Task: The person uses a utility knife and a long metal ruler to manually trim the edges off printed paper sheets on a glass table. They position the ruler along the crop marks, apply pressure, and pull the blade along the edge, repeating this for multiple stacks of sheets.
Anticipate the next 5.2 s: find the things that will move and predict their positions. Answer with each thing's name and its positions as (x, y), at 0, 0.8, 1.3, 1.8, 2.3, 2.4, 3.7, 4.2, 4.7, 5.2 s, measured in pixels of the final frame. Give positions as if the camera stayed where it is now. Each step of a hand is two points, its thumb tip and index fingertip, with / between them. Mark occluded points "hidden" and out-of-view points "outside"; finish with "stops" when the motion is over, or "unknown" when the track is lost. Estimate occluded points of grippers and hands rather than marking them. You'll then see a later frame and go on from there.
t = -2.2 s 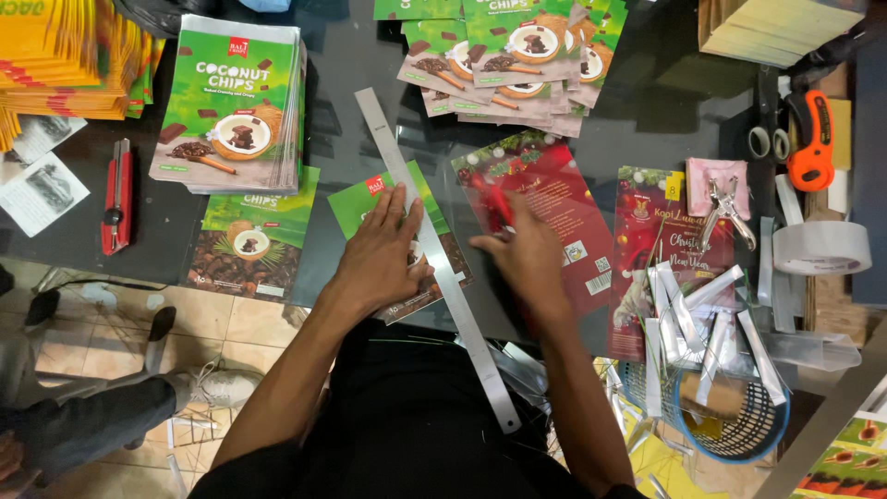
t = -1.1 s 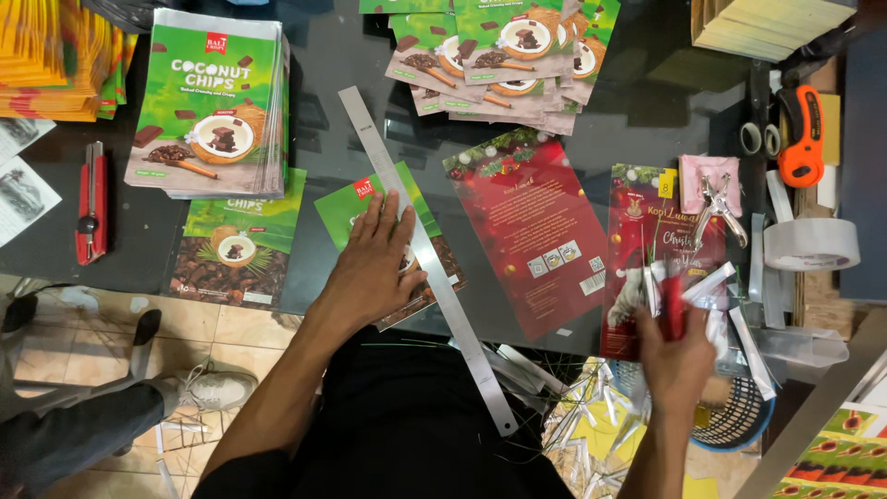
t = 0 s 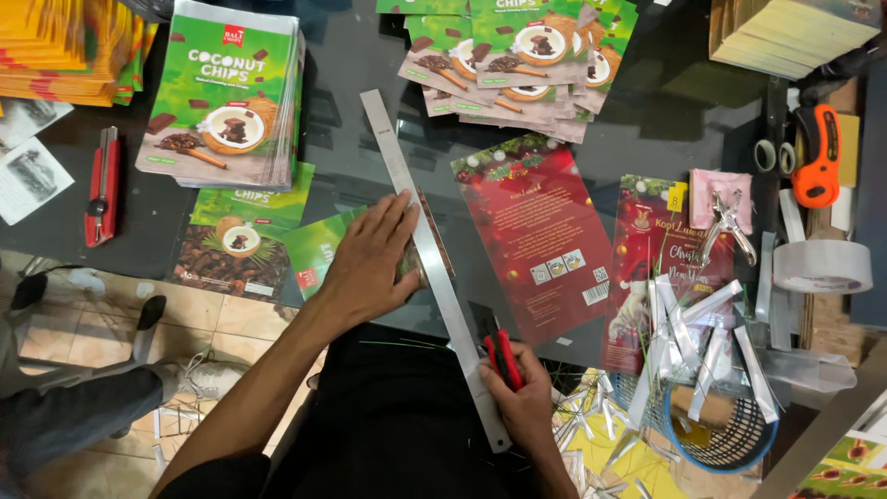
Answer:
long metal ruler: (435, 270) (438, 254) (437, 254) (439, 251) (451, 261) (451, 261) (470, 259) (468, 259) (470, 258) (464, 256)
red utility knife: (504, 355) (506, 347) (468, 223) (449, 231) (574, 398) (575, 383) (554, 324) stops
green coconut chips pouch: (363, 252) (361, 249) (359, 248) (364, 247) (460, 41) stops
green coconut chips pouch: (213, 93) (213, 93) (213, 93) (213, 93) (213, 93) (213, 93) (211, 106) (207, 108) (197, 112) (375, 262)
left hand: (420, 272)/(419, 207) (447, 269)/(424, 193) (452, 271)/(424, 193) (432, 232)/(431, 193) (469, 337)/(530, 280) (497, 459)/(517, 458) (269, 194)/(242, 139) (256, 185)/(238, 166) (170, 152)/(209, 179) (388, 295)/(389, 264)
right hand: (482, 369)/(493, 352) (485, 360)/(495, 345) (466, 248)/(468, 201) (450, 253)/(435, 210) (555, 409)/(568, 391) (556, 393)/(571, 376) (536, 341)/(540, 326) (532, 341)/(536, 325) (530, 344)/(532, 329) (528, 349)/(538, 321)

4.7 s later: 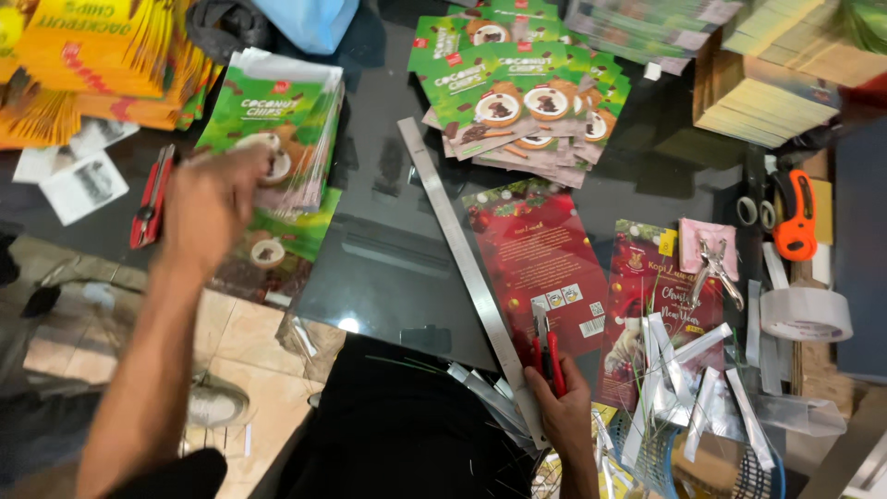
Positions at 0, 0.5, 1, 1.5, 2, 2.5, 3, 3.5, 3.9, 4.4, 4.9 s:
long metal ruler: (475, 283) (469, 279) (445, 278) (445, 266) (442, 262) (444, 267) (444, 265) (446, 274) (447, 278) (443, 270) (441, 264)
red utility knife: (549, 355) (551, 353) (508, 381) (504, 372) (504, 371) (460, 243) (485, 356) (532, 396) (505, 377) (493, 373) (492, 372)
green coconut chips pouch: (252, 139) (388, 280) (388, 270) (389, 265) (388, 266) (387, 267) (383, 276) (382, 278) (383, 276) (399, 270) (398, 266)
left hand: (229, 167)/(257, 192) (398, 310)/(401, 281) (432, 293)/(436, 228) (454, 290)/(439, 223) (454, 297)/(436, 224) (453, 307)/(438, 227) (449, 306)/(441, 227) (414, 354)/(468, 343) (422, 263)/(394, 243) (435, 264)/(437, 216) (450, 296)/(435, 213)
right hand: (528, 370)/(530, 357) (525, 372)/(536, 348) (485, 392)/(497, 368) (481, 384)/(493, 360) (484, 385)/(497, 355) (454, 257)/(453, 214) (484, 382)/(480, 333) (510, 406)/(521, 389) (484, 391)/(494, 374) (477, 387)/(487, 367) (478, 384)/(484, 364)

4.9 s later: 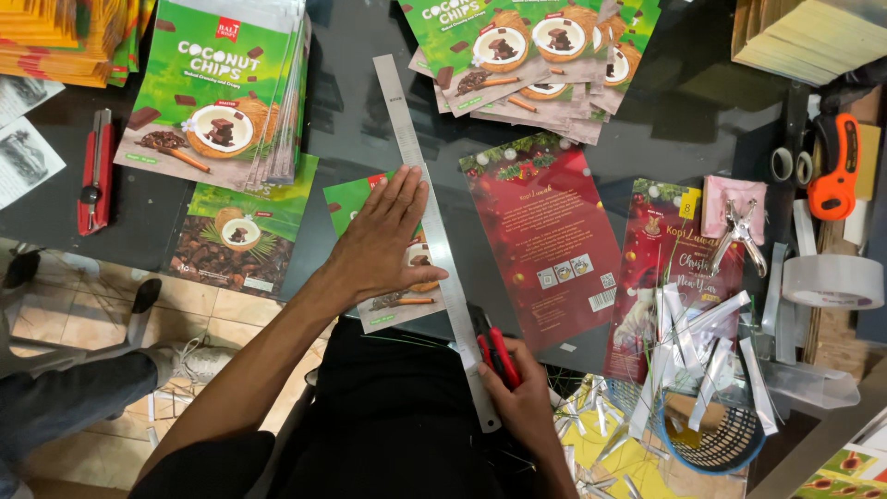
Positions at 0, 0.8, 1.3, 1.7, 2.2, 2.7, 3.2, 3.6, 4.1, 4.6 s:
long metal ruler: (437, 244) (440, 240) (441, 249) (447, 263) (448, 267) (443, 257) (442, 256) (444, 256) (444, 254) (454, 266)
red utility knife: (495, 352) (453, 221) (556, 403) (502, 352) (505, 354) (503, 350) (498, 293) (455, 236) (555, 411) (513, 356)
green coconut chips pouch: (388, 251) (393, 245) (393, 250) (381, 248) (373, 266) (370, 259) (369, 258) (374, 263) (369, 265) (389, 299)
left hand: (448, 277)/(428, 182) (442, 279)/(430, 185) (483, 381)/(527, 351) (391, 289)/(415, 247) (437, 268)/(439, 217) (453, 278)/(434, 202) (462, 294)/(433, 203) (441, 270)/(437, 203) (437, 272)/(451, 254) (399, 320)/(386, 209)
right hand: (480, 366)/(486, 343) (455, 247)/(442, 193) (539, 415)/(558, 388) (486, 371)/(492, 345) (488, 370)/(503, 340) (483, 367)/(496, 335) (484, 308)/(493, 273) (441, 268)/(444, 204) (537, 426)/(545, 389) (494, 374)/(501, 351)

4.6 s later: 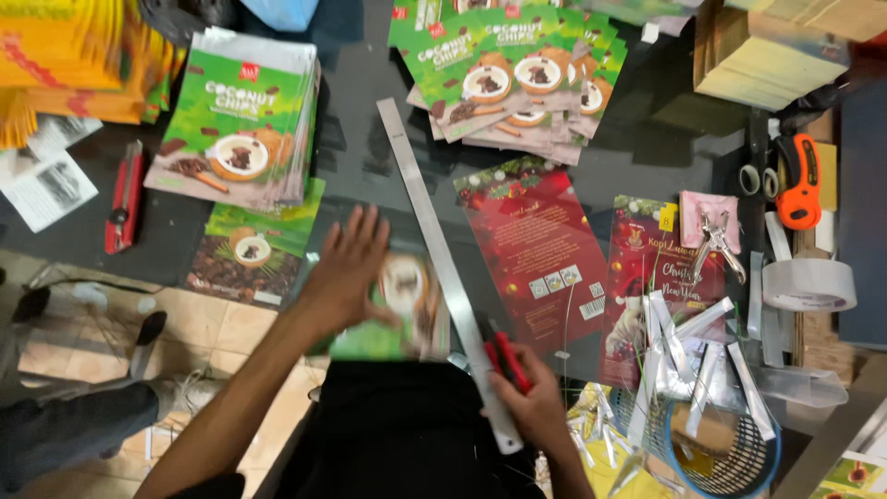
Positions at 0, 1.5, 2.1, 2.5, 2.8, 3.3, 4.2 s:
long metal ruler: (449, 276) (439, 269) (437, 261) (443, 269) (444, 275) (443, 264) (450, 280)
red utility knife: (507, 359) (502, 361) (501, 359) (481, 258) (441, 210) (492, 373) (518, 368)
green coconut chips pouch: (388, 308) (392, 256) (390, 254) (392, 256) (392, 256) (393, 259) (397, 306)
left hand: (398, 327)/(385, 222) (444, 272)/(424, 200) (447, 287)/(424, 198) (453, 289)/(427, 202) (451, 288)/(427, 204) (449, 285)/(429, 202) (425, 325)/(418, 284)
right hand: (490, 377)/(496, 355) (480, 372)/(490, 351) (481, 371)/(490, 352) (475, 280)/(479, 235) (441, 226)/(433, 183) (489, 400)/(487, 352) (502, 382)/(506, 363)

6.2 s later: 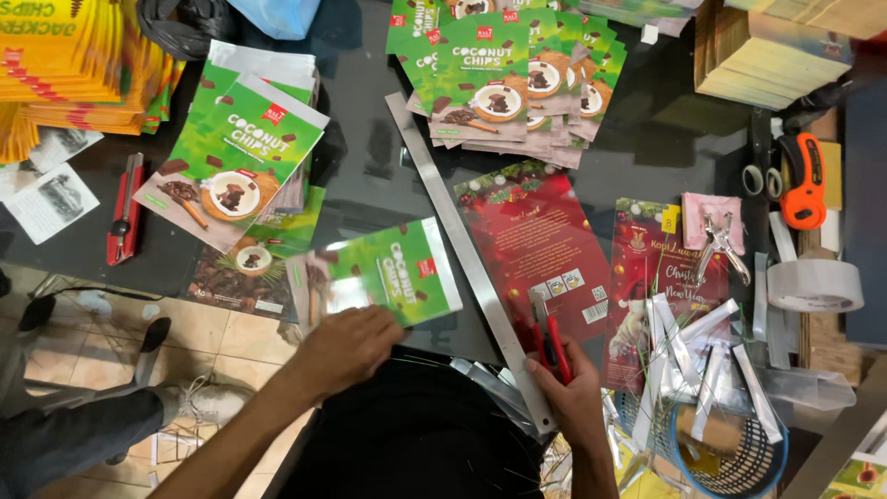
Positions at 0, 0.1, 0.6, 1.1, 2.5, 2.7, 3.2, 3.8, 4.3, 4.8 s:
long metal ruler: (470, 262) (471, 272) (444, 274) (444, 268) (473, 277) (464, 279) (454, 270) (448, 265) (447, 260) (445, 255)
red utility knife: (550, 341) (545, 351) (503, 368) (506, 367) (555, 355) (539, 359) (512, 367) stops
green coconut chips pouch: (374, 281) (378, 283) (386, 262) (387, 265) (352, 286) (381, 281) (394, 270) (396, 265) (398, 262) (396, 257)
left hand: (378, 340)/(395, 330) (396, 340)/(400, 327) (431, 273)/(437, 224) (456, 300)/(438, 222) (389, 307)/(393, 299) (440, 328)/(428, 296) (443, 282)/(444, 232) (458, 301)/(442, 222) stops
right hand: (530, 363)/(537, 342) (522, 372)/(532, 348) (486, 381)/(497, 355) (485, 381)/(494, 357) (531, 378)/(544, 351) (514, 381)/(529, 353) (492, 379)/(505, 353) stops

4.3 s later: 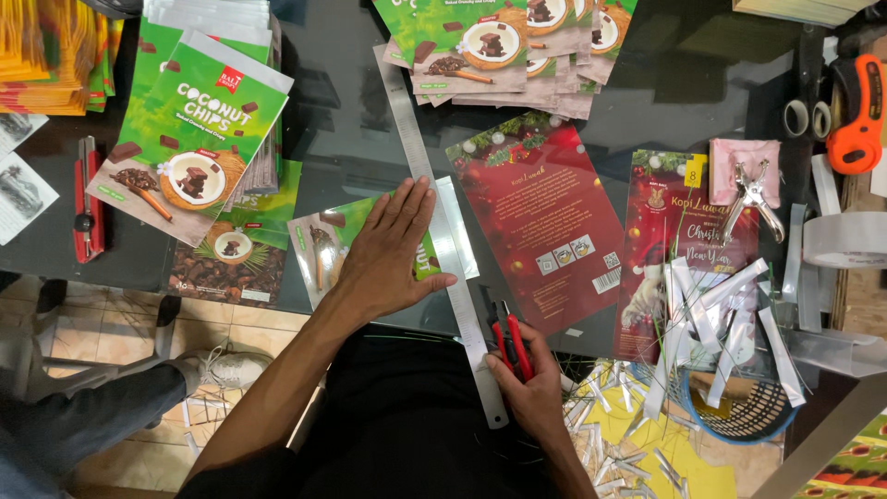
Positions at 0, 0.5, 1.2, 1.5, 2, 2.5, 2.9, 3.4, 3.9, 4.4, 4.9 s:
red utility knife: (513, 342) (513, 342) (456, 228) (480, 299) (565, 384) (510, 340) (504, 340) (506, 339) (465, 220) (468, 266) (581, 381)
green coconut chips pouch: (383, 247) (379, 241) (371, 244) (372, 245) (369, 260) (369, 253) (381, 246) (380, 241) (377, 240) (386, 239) (386, 244)
left hand: (458, 282)/(434, 191) (457, 279)/(431, 190) (446, 280)/(435, 194) (453, 274)/(438, 193) (461, 411)/(492, 417) (404, 242)/(385, 209) (424, 227)/(422, 177) (447, 275)/(423, 174) (451, 276)/(421, 177) (452, 272)/(427, 176) (478, 442)/(490, 442)
right hand: (490, 358)/(507, 324) (490, 359)/(510, 325) (441, 250)/(446, 210) (476, 314)/(470, 260) (539, 393)/(554, 373) (486, 361)/(498, 339) (483, 354)/(494, 333) (483, 353)/(492, 331) (465, 243)/(467, 190) (467, 293)/(457, 246) (556, 391)/(570, 376)

